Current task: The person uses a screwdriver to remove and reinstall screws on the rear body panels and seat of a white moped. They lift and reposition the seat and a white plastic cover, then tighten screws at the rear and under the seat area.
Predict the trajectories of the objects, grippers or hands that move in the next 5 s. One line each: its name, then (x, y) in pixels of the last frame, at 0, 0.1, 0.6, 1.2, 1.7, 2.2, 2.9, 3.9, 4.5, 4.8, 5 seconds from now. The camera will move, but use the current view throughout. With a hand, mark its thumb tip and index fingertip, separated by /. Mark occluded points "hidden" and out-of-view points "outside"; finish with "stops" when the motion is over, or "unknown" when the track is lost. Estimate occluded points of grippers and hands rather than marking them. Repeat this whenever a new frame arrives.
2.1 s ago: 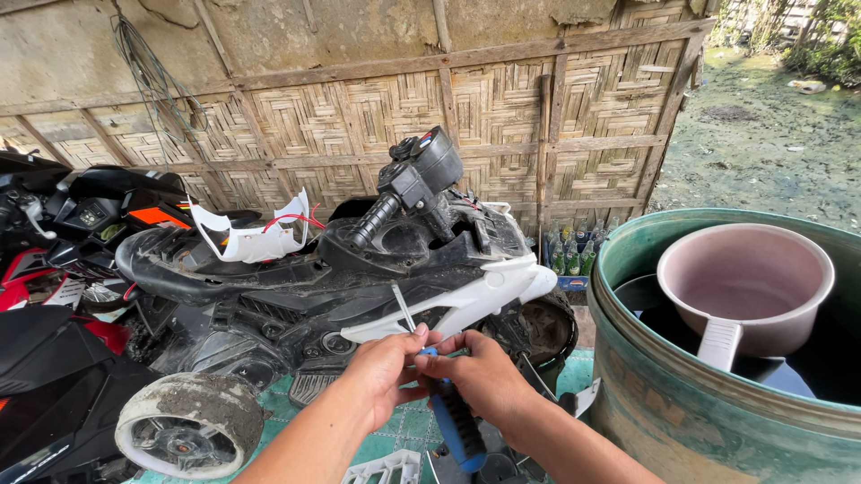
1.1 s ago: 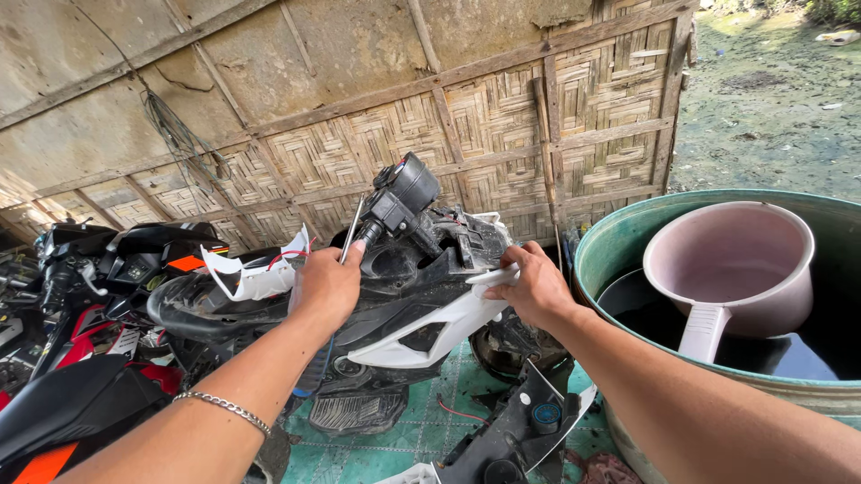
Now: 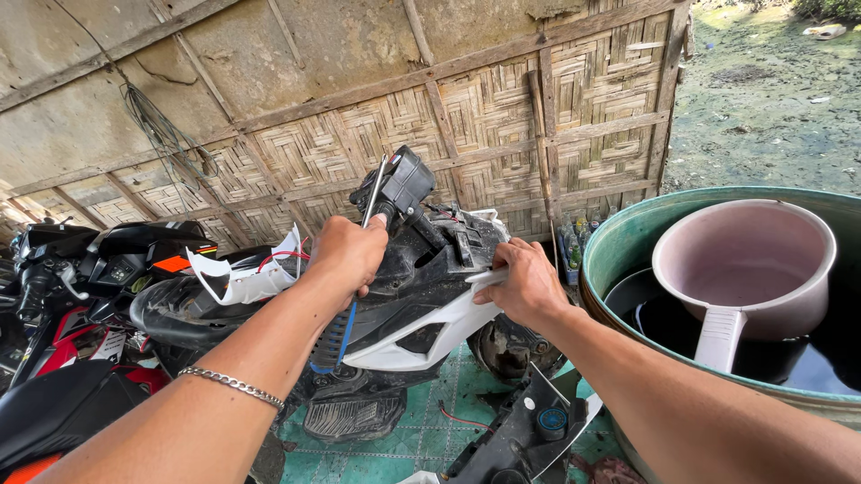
blue-handled screwdriver: (352, 269) (352, 269) (348, 281) (302, 318) (306, 316) (313, 311) (208, 346) (175, 307) (195, 313) (199, 320) (201, 324)
black and white toy moped: (370, 316) (371, 316) (376, 315) (370, 319) (359, 323) (342, 327) (261, 348) (287, 336) (278, 333) (284, 331) (289, 333)
left hand: (384, 215)/(376, 259) (384, 215)/(376, 257) (382, 225)/(384, 259) (336, 258)/(334, 283) (341, 255)/(345, 281) (348, 250)/(354, 272) (209, 294)/(239, 313) (148, 338)/(130, 317) (165, 325)/(145, 295) (147, 307)/(145, 297) (151, 306)/(150, 296)
right hand: (478, 305)/(498, 274) (478, 304)/(497, 273) (506, 307)/(506, 256) (495, 308)/(509, 263) (500, 307)/(509, 267) (504, 299)/(509, 243) (277, 310)/(259, 271) (175, 333)/(190, 295) (203, 351)/(203, 308) (210, 350)/(204, 312) (210, 352)/(205, 311)

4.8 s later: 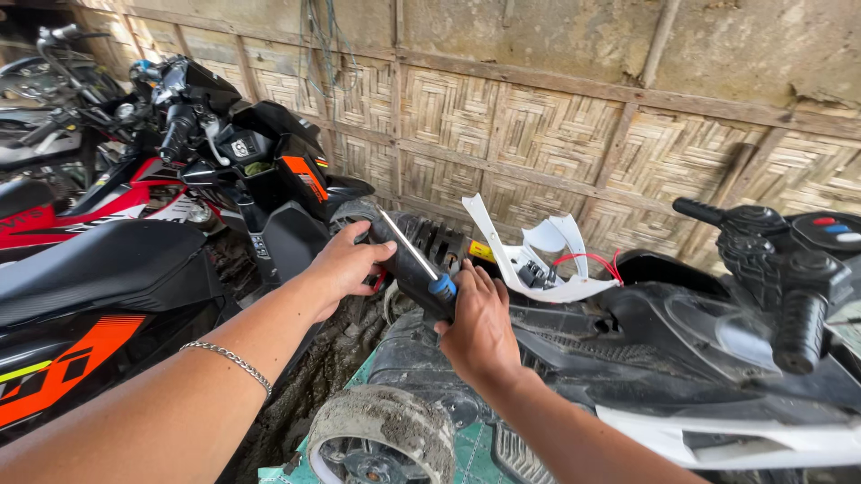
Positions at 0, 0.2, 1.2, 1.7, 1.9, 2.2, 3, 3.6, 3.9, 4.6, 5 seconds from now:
blue-handled screwdriver: (443, 288) (442, 293) (450, 312) (450, 280) (449, 265) (435, 246) (338, 282) (348, 277) (337, 289) (342, 294) (355, 262)
black and white toy moped: (579, 360) (578, 364) (559, 347) (573, 349) (577, 349) (558, 349) (563, 347) (549, 345) (537, 349) stops
left hand: (392, 246)/(367, 226) (392, 246)/(370, 226) (409, 233)/(377, 242) (411, 230)/(371, 238) (416, 235)/(360, 224) (414, 216)/(394, 216) (400, 229)/(367, 264) (391, 225)/(365, 265) (376, 233)/(349, 282) (377, 228)/(354, 271) (379, 232)/(328, 246)
right hand: (442, 328)/(455, 282) (441, 329)/(454, 280) (443, 325)/(451, 302) (441, 306)/(452, 272) (429, 290)/(455, 262) (413, 272)/(449, 235) (418, 253)/(468, 252) (400, 245)/(457, 255) (389, 254)/(434, 272) (397, 258)/(444, 250) (401, 258)/(445, 244)

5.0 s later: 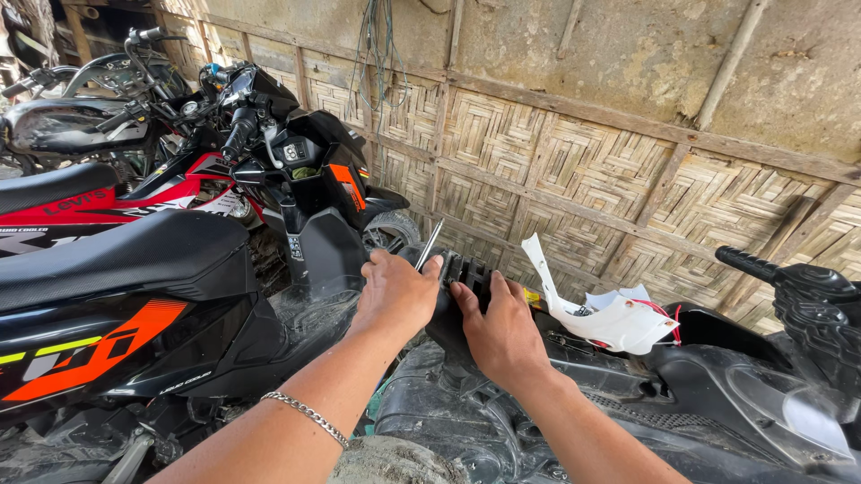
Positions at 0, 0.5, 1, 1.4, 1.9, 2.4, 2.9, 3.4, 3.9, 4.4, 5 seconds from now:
blue-handled screwdriver: (410, 285) (442, 246) (439, 241) (428, 250) (396, 292) (394, 300) (356, 318) (318, 400) (348, 420) (378, 413) (426, 393)
black and white toy moped: (605, 403) (589, 402) (627, 398) (614, 401) (621, 401) (627, 408) (608, 403) (583, 422) (555, 409) (548, 392) (537, 388)
left hand: (440, 257)/(383, 265) (468, 261)/(418, 226) (460, 260)/(413, 230) (464, 264)/(413, 254) (460, 263)/(421, 285) (458, 266)/(425, 290) (429, 264)/(394, 294) (388, 310)/(366, 342) (425, 327)/(410, 353) (454, 331)/(440, 371) (480, 309)/(466, 345)
right hand: (460, 287)/(503, 276) (499, 248)/(515, 235) (653, 285)/(664, 287) (731, 256)/(736, 275) (713, 275)/(709, 283) (732, 254)/(717, 264) (705, 215)/(698, 243) (619, 191)/(602, 214) (551, 224)/(581, 244) (543, 235)/(565, 244) (532, 263)/(533, 269)

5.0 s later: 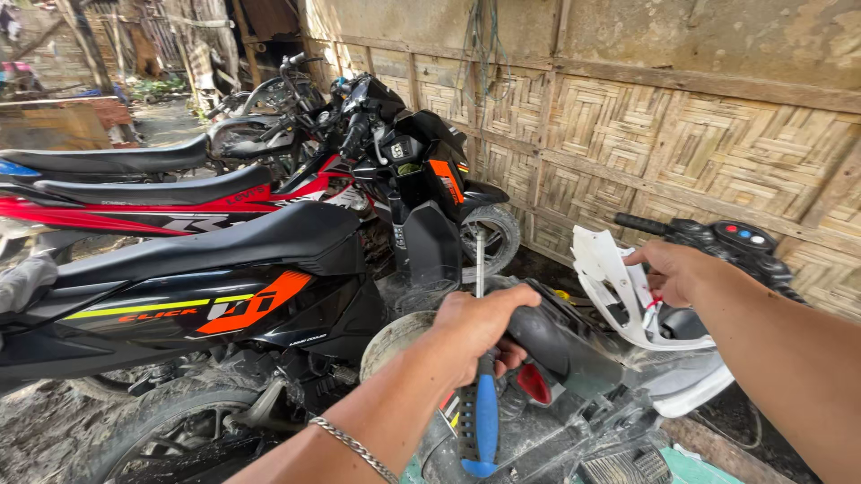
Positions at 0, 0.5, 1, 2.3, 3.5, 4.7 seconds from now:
blue-handled screwdriver: (479, 366) (479, 367) (450, 351) (431, 384) (442, 352) (429, 351)
black and white toy moped: (599, 383) (588, 386) (558, 369) (513, 385) stops
left hand: (536, 296)/(522, 328) (540, 290)/(527, 329) (498, 291)/(495, 324) (485, 363)/(488, 327) (461, 354)/(449, 341) (445, 331)/(435, 354)
right hand: (625, 262)/(627, 269) (530, 260)/(535, 246) (549, 264)/(562, 258) (491, 320)/(476, 317) (513, 320)/(493, 320) (519, 313)/(505, 323)

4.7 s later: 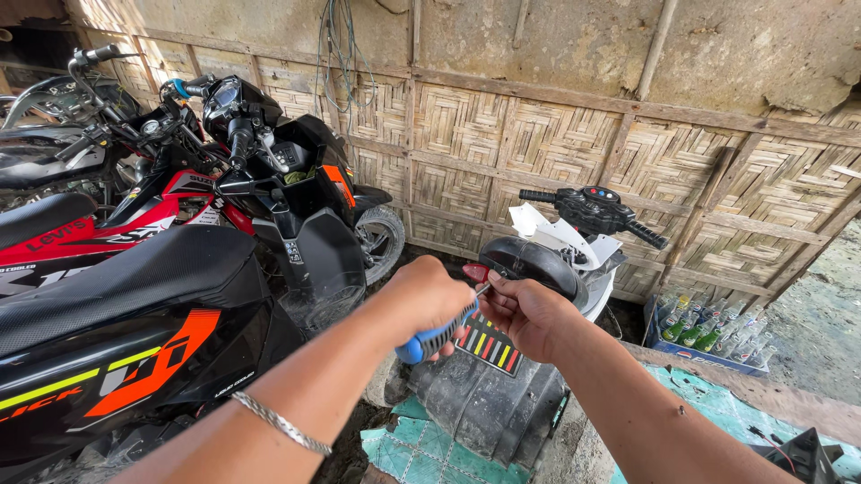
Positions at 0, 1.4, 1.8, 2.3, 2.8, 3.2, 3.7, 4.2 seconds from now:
blue-handled screwdriver: (455, 317) (469, 308) (452, 327) (467, 338) (461, 338) (464, 337) (471, 340) (476, 332)
left hand: (468, 295)/(459, 319) (475, 314)/(453, 322) (489, 310)/(454, 338) (479, 304)/(482, 328) (488, 315)/(460, 322) (498, 344)/(457, 332) (510, 321)/(490, 335) (490, 309)/(493, 323)

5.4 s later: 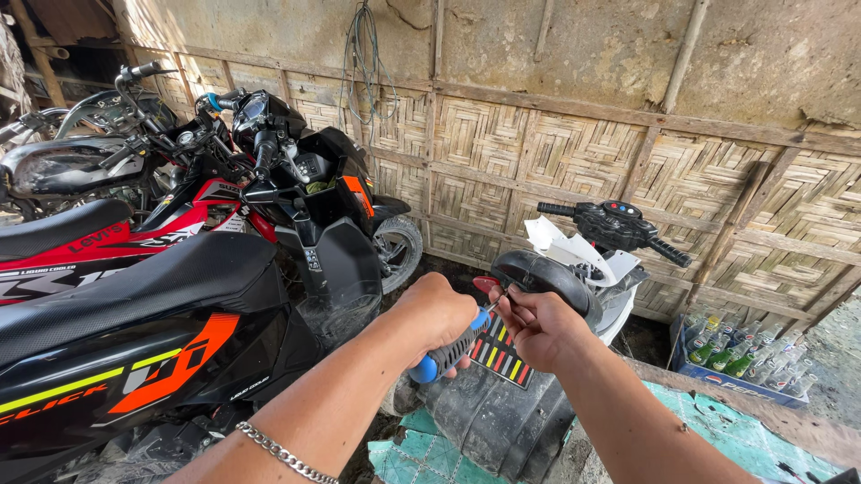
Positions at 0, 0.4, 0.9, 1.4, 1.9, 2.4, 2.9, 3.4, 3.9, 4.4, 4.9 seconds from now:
blue-handled screwdriver: (464, 336) (463, 347) (462, 344) (465, 340) (454, 335) (455, 340) (442, 332) (444, 339) (420, 338) (403, 339) (424, 320)
left hand: (470, 313)/(468, 330) (488, 351)/(446, 332) (483, 335)/(455, 351) (494, 316)/(483, 335) (479, 312)/(462, 334) (485, 321)/(463, 339) (474, 311)/(450, 333) (474, 329)/(442, 328) (455, 333)/(426, 333) (431, 334)/(414, 341) (454, 314)/(435, 307)

